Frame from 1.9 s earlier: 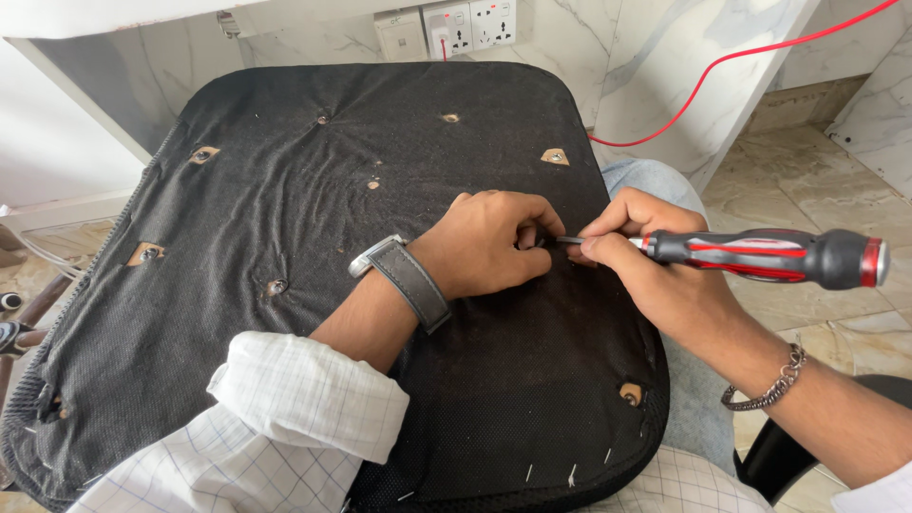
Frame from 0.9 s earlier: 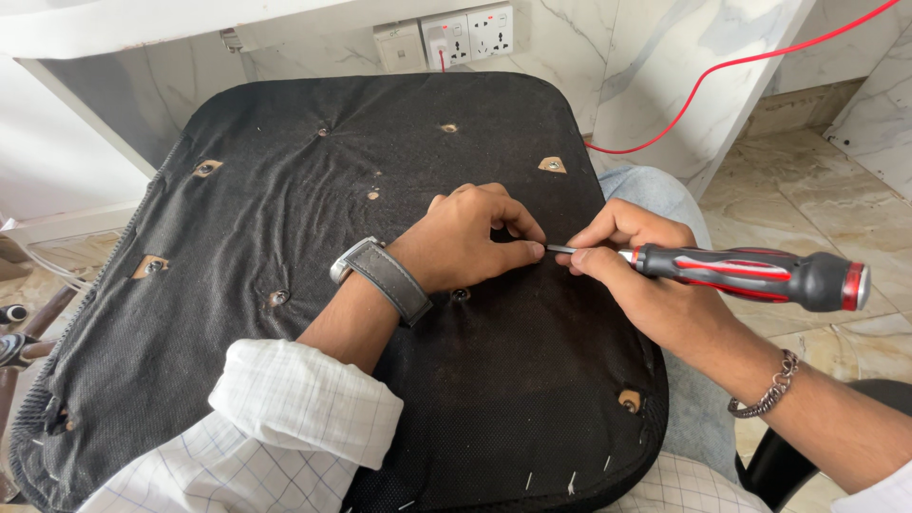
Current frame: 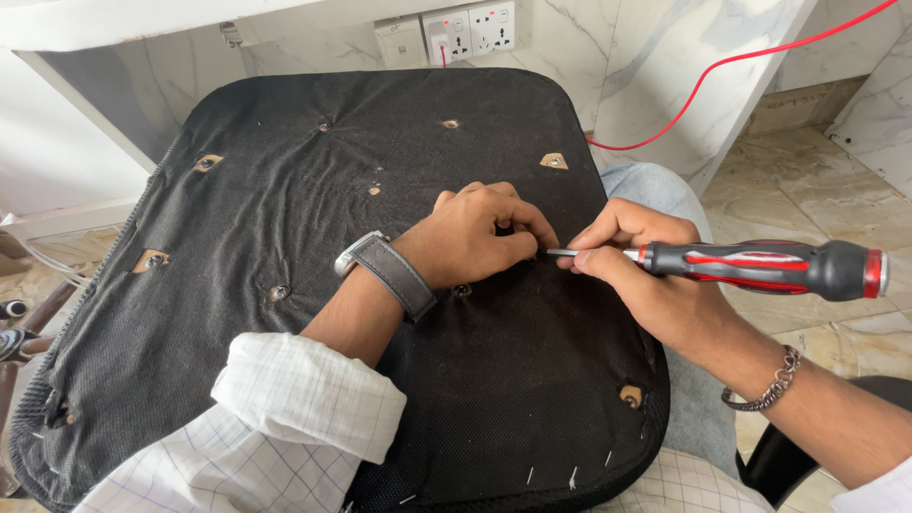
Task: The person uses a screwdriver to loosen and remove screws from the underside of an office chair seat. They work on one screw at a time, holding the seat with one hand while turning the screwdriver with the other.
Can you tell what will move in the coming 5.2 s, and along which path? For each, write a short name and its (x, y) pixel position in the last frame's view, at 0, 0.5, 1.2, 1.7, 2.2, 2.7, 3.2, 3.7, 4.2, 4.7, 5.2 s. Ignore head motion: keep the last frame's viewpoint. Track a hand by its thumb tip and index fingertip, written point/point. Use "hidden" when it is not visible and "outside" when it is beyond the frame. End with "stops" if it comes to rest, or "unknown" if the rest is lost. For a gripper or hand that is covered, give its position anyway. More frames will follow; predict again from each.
red and black screwdriver: (728, 264) (730, 266) (725, 271) (715, 277) (717, 274) (729, 259) (733, 268) (733, 272) (727, 277) (722, 272) (730, 260)
left hand: (532, 246)/(550, 248) (533, 247)/(547, 250) (538, 251)/(544, 253) (541, 254)/(546, 252) (543, 249)/(553, 254) (543, 244)/(545, 246) (553, 266)/(529, 257) (548, 272)/(539, 254) (546, 283)/(520, 249) (552, 285)/(544, 242) (589, 301)/(568, 260)
right hand: (586, 255)/(582, 260) (584, 257)/(581, 263) (584, 260)/(580, 265) (578, 262)/(575, 265) (582, 260)/(582, 264) (591, 253)/(596, 260) (594, 255)/(604, 260) (590, 255)/(600, 260) (584, 262)/(592, 264) (580, 267)/(584, 267) (587, 259)/(591, 261)

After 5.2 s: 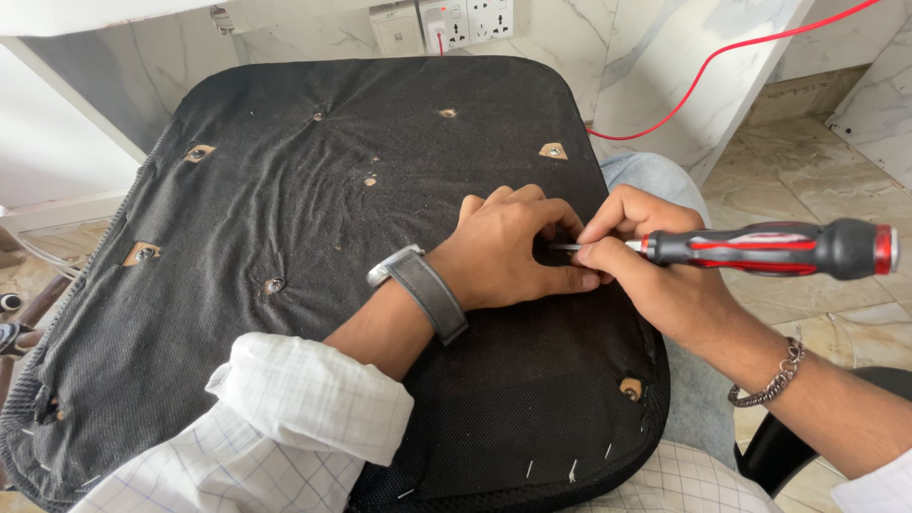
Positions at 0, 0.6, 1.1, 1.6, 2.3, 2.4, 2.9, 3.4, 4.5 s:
red and black screwdriver: (735, 248) (751, 244) (746, 242) (736, 245) (737, 243) (741, 248) (717, 272) (768, 139) (754, 122)
small black screw: (544, 248) (550, 241) (555, 234) (546, 237) (547, 234) (548, 234) (557, 237) (567, 241) (596, 248)
left hand: (591, 290)/(569, 249) (579, 257)/(566, 245) (562, 250)/(562, 231) (544, 249)/(549, 211) (543, 252)/(547, 229) (545, 250)/(549, 230) (561, 224)/(571, 222) (561, 241)/(554, 238) (592, 254)/(581, 246)
right hand: (589, 248)/(594, 250) (608, 229)/(612, 238) (607, 226)/(609, 236) (601, 235)/(601, 243) (601, 227)/(601, 235) (600, 232)/(600, 238) (618, 191)/(617, 176) (675, 158)/(638, 204) (670, 157)/(642, 202)

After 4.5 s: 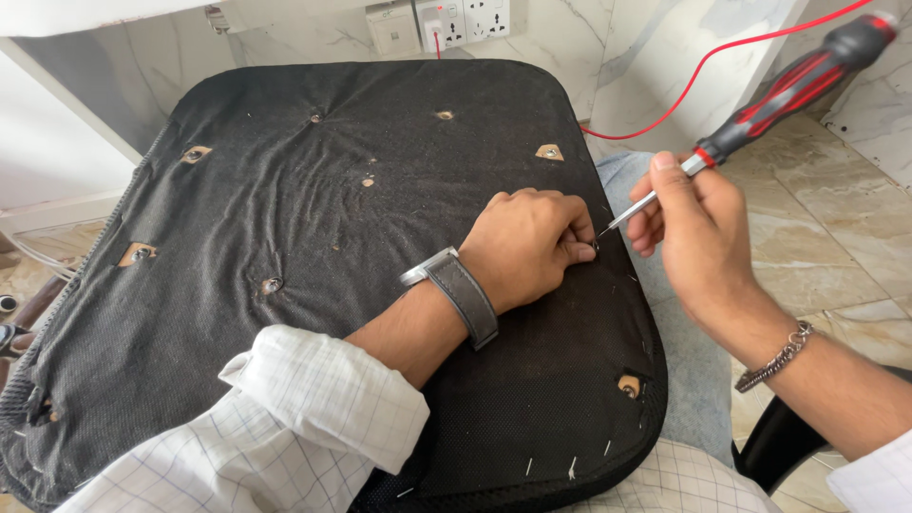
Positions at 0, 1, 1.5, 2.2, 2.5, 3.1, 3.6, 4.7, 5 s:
red and black screwdriver: (750, 123) (741, 121) (708, 121) (747, 111) (739, 112) (677, 94) (663, 96) (633, 105) (611, 100)
left hand: (590, 253)/(579, 245) (582, 251)/(586, 244) (610, 271)/(594, 238) (590, 240)/(580, 235) (588, 239)/(591, 234) (597, 239)/(586, 236) (592, 241)/(582, 231) (594, 248)/(579, 232) (591, 251)/(577, 233)
right hand: (667, 157)/(639, 201) (650, 167)/(630, 214) (634, 176)/(619, 216) (654, 156)/(631, 201) (649, 159)/(628, 205) (615, 170)/(608, 192) (595, 187)/(600, 186) (592, 194)/(605, 193) (592, 195)/(586, 195)

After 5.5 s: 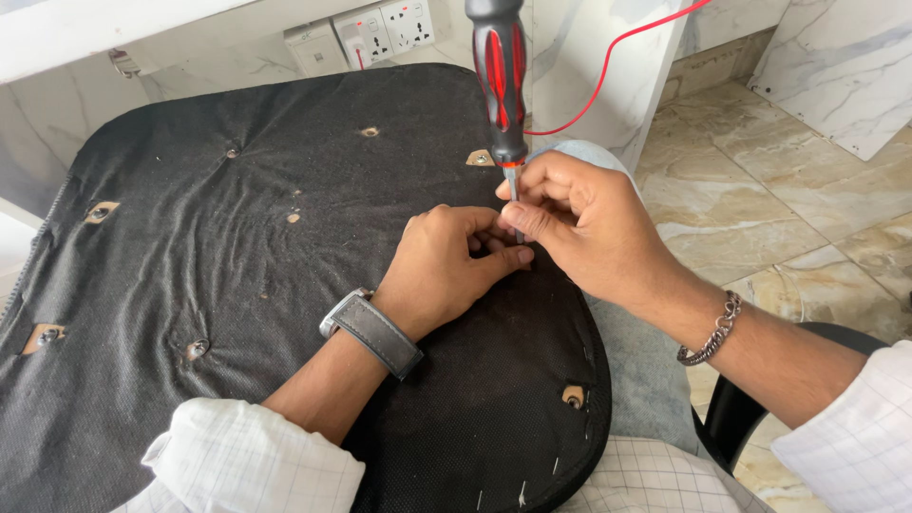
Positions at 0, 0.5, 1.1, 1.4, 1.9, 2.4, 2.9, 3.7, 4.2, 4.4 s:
red and black screwdriver: (506, 107) (559, 118) (548, 107) (537, 112) (525, 117) (544, 109) (551, 112) (532, 124) (518, 127) (516, 129)
right hand: (507, 210)/(509, 203) (515, 213)/(522, 204) (510, 209)/(514, 210) (516, 208)/(519, 210) (507, 220)/(522, 219) (521, 215)/(506, 211) (520, 219)/(506, 216) (499, 231)/(520, 231) (501, 226)/(524, 232) (504, 227)/(503, 225)

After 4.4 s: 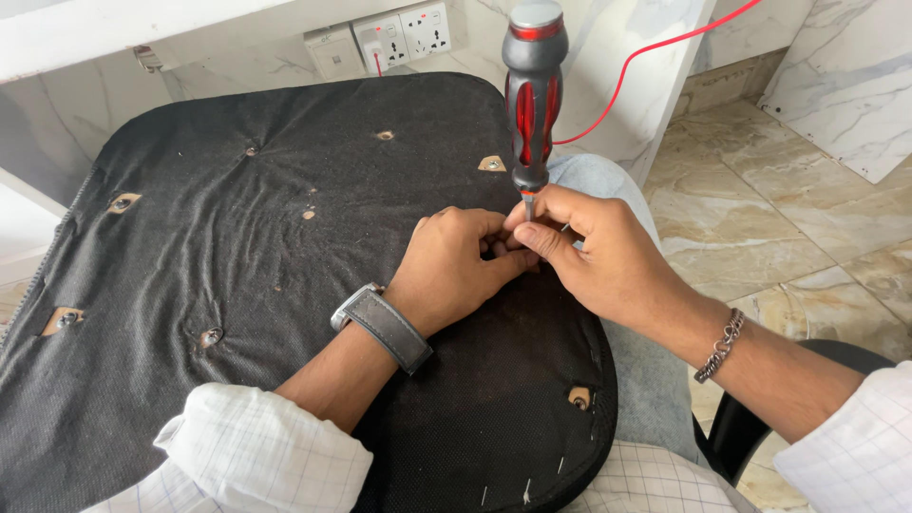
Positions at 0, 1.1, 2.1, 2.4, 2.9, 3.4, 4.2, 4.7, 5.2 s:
red and black screwdriver: (532, 135) (535, 119) (556, 125) (562, 132) (552, 134) (556, 127) (535, 146) (532, 128) (540, 126)
right hand: (516, 230)/(516, 229) (524, 227)/(515, 221) (527, 221)/(512, 215) (518, 229)/(531, 231) (517, 234)/(532, 236) (520, 232)/(523, 226) (515, 234)/(527, 234) (520, 229)/(527, 233) (522, 226)/(512, 224)

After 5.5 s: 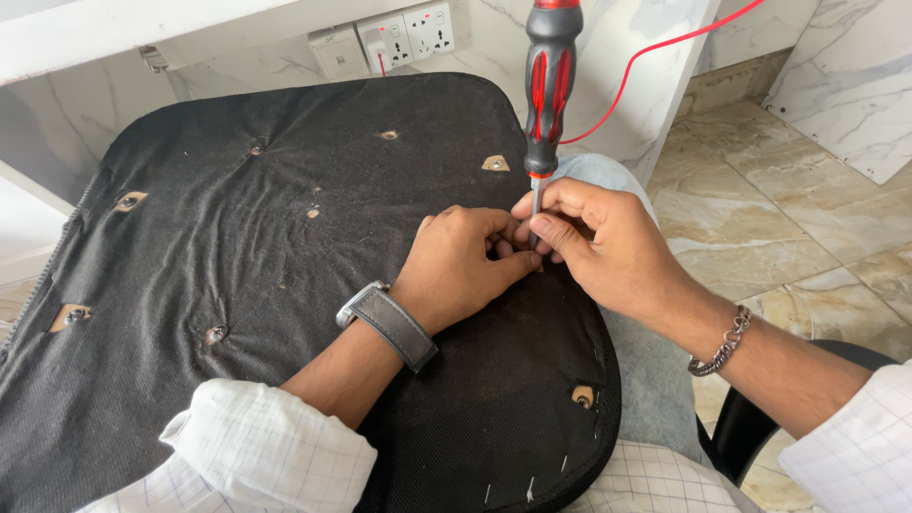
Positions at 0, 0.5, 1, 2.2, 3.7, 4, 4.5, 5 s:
red and black screwdriver: (544, 118) (539, 138) (550, 123) (564, 132) (559, 135) (526, 141) (546, 129) (564, 125)

